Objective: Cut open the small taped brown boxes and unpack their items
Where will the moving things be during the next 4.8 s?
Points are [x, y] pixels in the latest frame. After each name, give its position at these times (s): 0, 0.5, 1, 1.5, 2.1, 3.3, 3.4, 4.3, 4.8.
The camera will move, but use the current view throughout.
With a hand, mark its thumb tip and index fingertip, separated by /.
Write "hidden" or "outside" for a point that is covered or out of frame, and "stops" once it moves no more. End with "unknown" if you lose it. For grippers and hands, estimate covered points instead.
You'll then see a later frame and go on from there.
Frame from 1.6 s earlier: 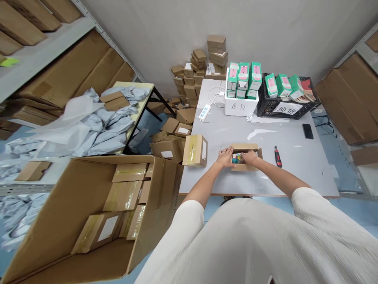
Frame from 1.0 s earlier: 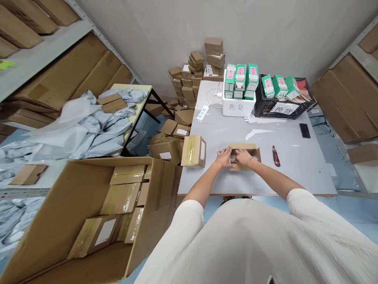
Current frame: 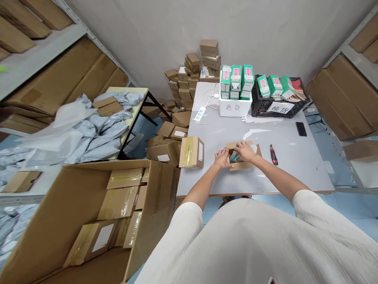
small brown cardboard box: [242, 157] [242, 157] [244, 157] [244, 155] [237, 140] [243, 133] stops
colorful children's booklet: [236, 156] [238, 147] [240, 140] [252, 124] [260, 132] [253, 147] [253, 148] [250, 144] [246, 138]
white foam wrapping sheet: [250, 150] [245, 155] [247, 153] [247, 149] [248, 126] stops
left hand: [233, 167]/[230, 147] [233, 167]/[229, 149] [233, 166]/[229, 148] [232, 163]/[228, 146] [230, 149]/[226, 136] [256, 155]/[252, 150] [256, 157]/[252, 152] [240, 144]/[237, 144] [247, 142]/[246, 143]
right hand: [237, 153]/[235, 151] [247, 141]/[244, 140] [251, 133]/[248, 133] [268, 118]/[265, 117] [272, 126]/[269, 127] [256, 138]/[257, 139] [253, 140]/[255, 141] [258, 146]/[255, 150] [247, 150]/[244, 147]

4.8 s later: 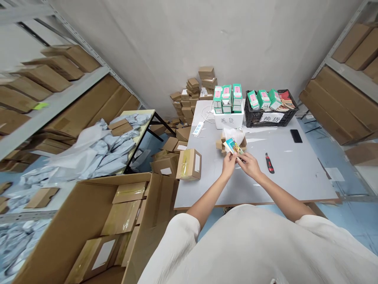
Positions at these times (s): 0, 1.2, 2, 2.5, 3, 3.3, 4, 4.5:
colorful children's booklet: [234, 148] [241, 150] [236, 155] [227, 159] [240, 155] [256, 144] [292, 118] [291, 105]
left hand: [237, 152]/[237, 152] [235, 155]/[233, 152] [228, 154]/[229, 154] [221, 158]/[223, 160] [238, 166]/[234, 167] [252, 156]/[248, 156] [281, 131]/[278, 128] [283, 115]/[282, 114]
right hand: [237, 159]/[234, 157] [244, 154]/[244, 155] [246, 156]/[248, 162] [237, 165]/[238, 165] [250, 162]/[250, 162] [263, 155]/[263, 153] [296, 131]/[293, 129] [295, 115]/[292, 116]

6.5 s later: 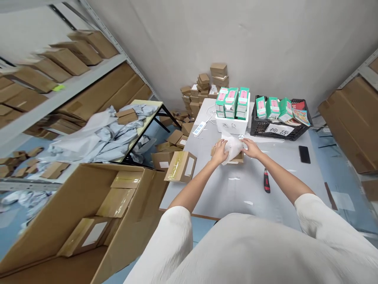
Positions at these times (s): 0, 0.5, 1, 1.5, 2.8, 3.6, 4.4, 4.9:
small brown cardboard box: [232, 156] [232, 156] [232, 156] [232, 156] [229, 151] [229, 153] [230, 152] [195, 137]
white foam wrapping sheet: [232, 147] [227, 150] [228, 148] [226, 147] [230, 155] [228, 155] [230, 154] [196, 142]
left hand: [227, 152]/[228, 141] [223, 162]/[227, 144] [227, 148]/[230, 147] [232, 144]/[230, 142] [227, 154]/[225, 158] [221, 157]/[220, 150] [222, 161]/[222, 156] [188, 151]/[190, 144]
right hand: [241, 149]/[240, 140] [237, 156]/[233, 155] [232, 156]/[232, 137] [229, 150]/[226, 142] [235, 150]/[232, 151] [237, 157]/[237, 157] [239, 156]/[238, 157] [209, 144]/[211, 142]

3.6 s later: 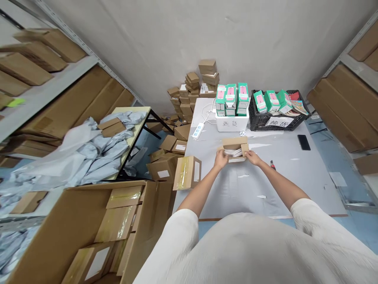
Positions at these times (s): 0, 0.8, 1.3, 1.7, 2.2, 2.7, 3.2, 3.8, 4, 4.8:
small brown cardboard box: [235, 150] [237, 149] [201, 139] [160, 145] hidden hidden hidden hidden hidden hidden
white foam wrapping sheet: [234, 152] [236, 151] [204, 142] [165, 147] hidden hidden hidden hidden hidden hidden
small brown box with yellow tape: [187, 173] [187, 173] [187, 173] [187, 173] [188, 175] [192, 174] [207, 172] [240, 168] stops
left hand: [227, 155]/[226, 149] [230, 159]/[229, 154] [195, 154]/[195, 146] [157, 158]/[150, 150] [176, 173]/[173, 163] [188, 189]/[188, 170] [199, 187]/[203, 167] [236, 183]/[236, 167] [240, 183]/[238, 167] [229, 171]/[228, 162]
right hand: [244, 152]/[242, 153] [246, 152]/[244, 153] [216, 144]/[216, 142] [179, 149]/[181, 142] [192, 160]/[193, 154] [196, 164]/[195, 158] [213, 160]/[214, 156] [246, 159]/[242, 155] [248, 161]/[243, 154] [253, 168]/[254, 159]

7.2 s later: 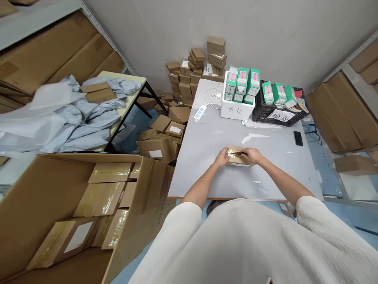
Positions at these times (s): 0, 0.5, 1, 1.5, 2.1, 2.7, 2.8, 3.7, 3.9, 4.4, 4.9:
red and black utility knife: [242, 153] [241, 153] [240, 153] [238, 154] [238, 154] [238, 154] [239, 154] [263, 154] stops
left hand: [229, 157]/[229, 149] [230, 157]/[229, 149] [229, 157]/[229, 149] [230, 158]/[230, 148] [230, 158]/[230, 148] [230, 157]/[230, 148] [229, 157]/[230, 148] [228, 157]/[229, 147] [230, 157]/[233, 151] [240, 165]/[242, 159] [239, 166]/[242, 157]
right hand: [242, 154]/[240, 155] [243, 154]/[241, 155] [241, 154]/[241, 155] [244, 155]/[242, 155] [244, 156]/[241, 155] [243, 156]/[241, 154] [245, 156]/[243, 154] [265, 156]/[260, 156] [267, 156]/[263, 156] [266, 157]/[262, 157] [264, 157]/[261, 158]

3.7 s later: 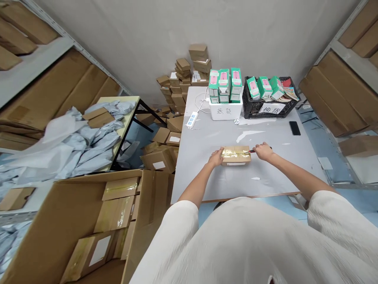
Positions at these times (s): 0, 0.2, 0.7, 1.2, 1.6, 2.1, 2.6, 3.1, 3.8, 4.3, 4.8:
red and black utility knife: [255, 150] [257, 151] [257, 152] [256, 152] [256, 153] [259, 156] [257, 155] [255, 154] [257, 158] stops
left hand: [223, 158]/[223, 148] [225, 157]/[227, 152] [237, 164]/[238, 158] [236, 165]/[238, 156] [236, 166]/[237, 156] [235, 166]/[237, 156] [238, 165]/[240, 157] [244, 166]/[246, 156] stops
right hand: [259, 152]/[255, 152] [261, 151]/[258, 152] [260, 152]/[257, 153] [259, 153]/[256, 154] [258, 155]/[256, 156] [258, 160]/[258, 160] [258, 158]/[255, 158] [258, 154]/[255, 156] [257, 161]/[255, 161] stops

